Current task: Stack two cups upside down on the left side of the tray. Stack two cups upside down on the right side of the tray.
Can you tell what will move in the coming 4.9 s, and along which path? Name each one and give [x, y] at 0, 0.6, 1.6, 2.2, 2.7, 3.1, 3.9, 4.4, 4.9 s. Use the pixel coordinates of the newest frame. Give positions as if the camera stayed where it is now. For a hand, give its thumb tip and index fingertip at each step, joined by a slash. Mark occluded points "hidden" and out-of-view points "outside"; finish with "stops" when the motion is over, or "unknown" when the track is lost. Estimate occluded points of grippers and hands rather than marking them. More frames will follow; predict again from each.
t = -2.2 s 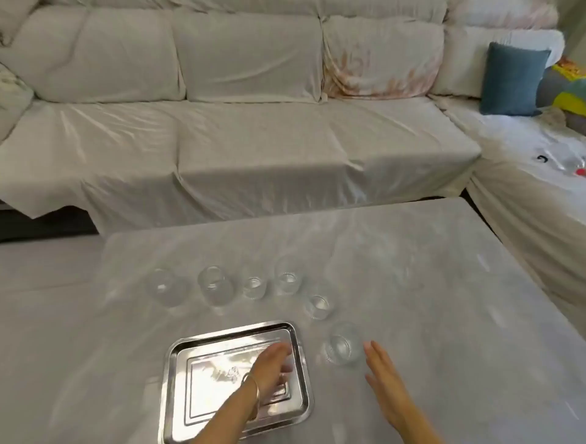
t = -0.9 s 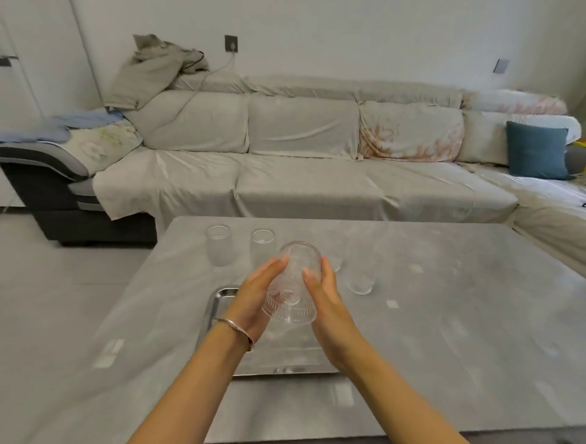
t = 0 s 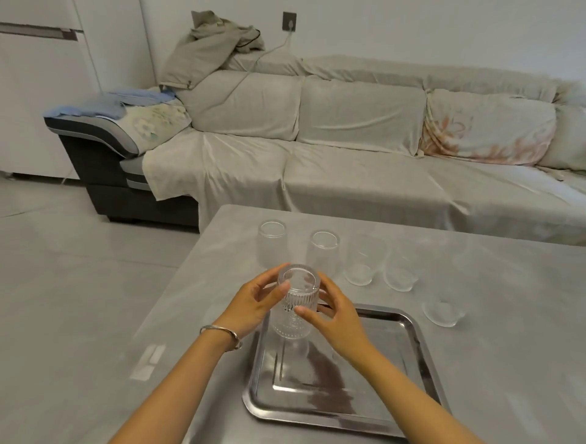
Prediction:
clear ribbed glass cup: [296, 301] [292, 308] [298, 313] [298, 313] [298, 313] [298, 313] [294, 311] stops
clear ribbed glass cup: [449, 300] [449, 300] hidden [448, 297] [451, 304] [446, 276] [351, 317] [337, 317] [339, 318]
left hand: [293, 284]/[295, 263] [287, 297]/[286, 273] [346, 254]/[336, 231] [455, 302]/[435, 276] [481, 310]/[449, 277] [450, 280]/[429, 251] [311, 311]/[291, 271] [313, 314]/[294, 273] [317, 305]/[295, 265]
right hand: [291, 307]/[304, 272] [288, 318]/[302, 283] [429, 305]/[419, 277] [461, 315]/[465, 294] [461, 326]/[466, 298] [476, 300]/[452, 277] [348, 320]/[363, 277] [329, 320]/[348, 279] [335, 313]/[352, 270]

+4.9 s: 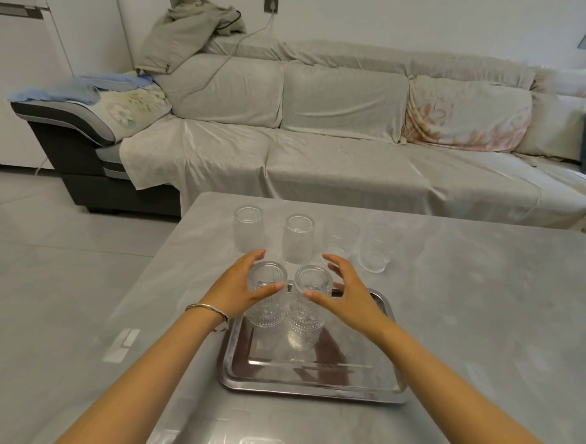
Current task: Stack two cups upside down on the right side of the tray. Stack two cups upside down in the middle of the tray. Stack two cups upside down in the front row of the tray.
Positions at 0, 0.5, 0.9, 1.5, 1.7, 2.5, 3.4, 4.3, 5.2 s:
clear ribbed glass cup: [376, 249] [376, 249] [378, 247] [399, 235] [414, 219] [384, 271] [354, 301] stops
clear ribbed glass cup: [340, 242] [340, 242] [340, 242] [340, 242] [340, 242] [340, 242] [340, 242] [340, 242] [347, 212]
left hand: [285, 284]/[267, 248] [364, 220]/[352, 200] [393, 244]/[386, 218] [417, 226]/[408, 199] [416, 205]/[404, 178] [328, 290]/[314, 252] [321, 297]/[309, 260] [309, 226]/[300, 207] [319, 206]/[313, 201]
right hand: [303, 292]/[322, 252] [395, 247]/[412, 224] [375, 265]/[383, 243] [400, 249]/[405, 228] [419, 234]/[401, 221] [376, 278]/[393, 241] [340, 306]/[353, 264] [335, 235]/[355, 211] [345, 204]/[360, 184]

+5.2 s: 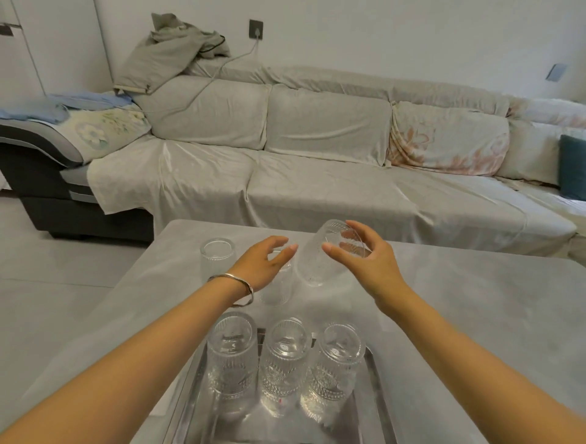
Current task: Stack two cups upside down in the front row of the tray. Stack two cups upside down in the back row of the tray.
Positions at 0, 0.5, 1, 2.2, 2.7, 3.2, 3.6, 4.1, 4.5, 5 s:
clear ribbed glass cup: [328, 253] [267, 265] [224, 369] [221, 410] stops
clear ribbed glass cup: [277, 279] [277, 279] [277, 279] [277, 279] [277, 279] [277, 279] [274, 275] [277, 246] [282, 261] [286, 358]
left hand: [296, 244]/[289, 236] [244, 241]/[260, 251] [209, 376]/[213, 315] [201, 404]/[211, 371] [189, 382]/[199, 353] [243, 258]/[247, 255] [270, 259]/[269, 254] [272, 230]/[275, 215] [268, 242]/[273, 209] [256, 347]/[269, 295]
right hand: [324, 246]/[342, 219] [291, 296]/[306, 246] [208, 425]/[235, 354] [205, 441]/[219, 389] [223, 399]/[234, 364] [286, 257]/[295, 247] [275, 272]/[278, 257] [279, 236]/[281, 219] [269, 274]/[286, 217] [267, 392]/[295, 306]

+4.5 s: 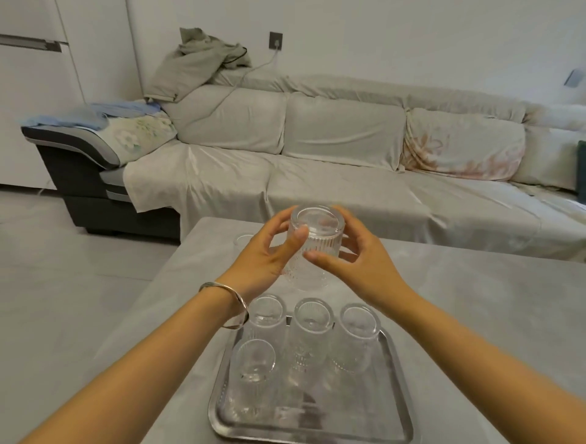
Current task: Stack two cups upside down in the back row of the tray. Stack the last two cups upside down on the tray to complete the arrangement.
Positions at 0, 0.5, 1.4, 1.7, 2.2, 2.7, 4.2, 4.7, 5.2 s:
clear ribbed glass cup: [314, 245] [317, 322] [311, 381] stops
clear ribbed glass cup: [244, 246] [244, 246] [244, 246] [244, 246] [244, 246] [244, 246] [333, 259] [378, 352] [370, 380]
left hand: [307, 228]/[308, 204] [298, 306]/[304, 272] [277, 353]/[270, 313] [277, 353]/[270, 313] [250, 307]/[250, 281] [233, 249]/[227, 237] [337, 251]/[315, 224] [337, 326]/[326, 292] [328, 353]/[317, 312]
right hand: [305, 254]/[318, 210] [308, 338]/[326, 280] [297, 400]/[321, 339] [295, 404]/[319, 342] [305, 330]/[317, 288] [267, 251]/[276, 235] [324, 271]/[332, 211] [378, 376]/[384, 309] [365, 398]/[380, 340]

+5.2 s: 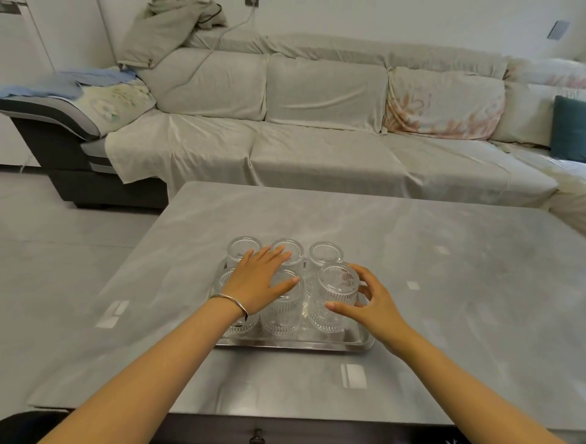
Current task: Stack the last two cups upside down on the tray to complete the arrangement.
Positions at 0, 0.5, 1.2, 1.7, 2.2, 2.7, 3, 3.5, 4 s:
left hand: [297, 277]/[290, 249] [297, 277]/[291, 248] [246, 241]/[234, 230] [245, 242]/[243, 235] [248, 248]/[238, 233] [251, 253]/[240, 235] [247, 275]/[230, 243] [248, 323]/[232, 255] [249, 320]/[231, 255]
right hand: [325, 306]/[341, 265] [318, 314]/[334, 273] [326, 249]/[337, 237] [319, 257]/[325, 248] [306, 249]/[310, 229] [297, 258]/[297, 239] [314, 274]/[337, 230] [311, 332]/[336, 266] [310, 329]/[336, 266]

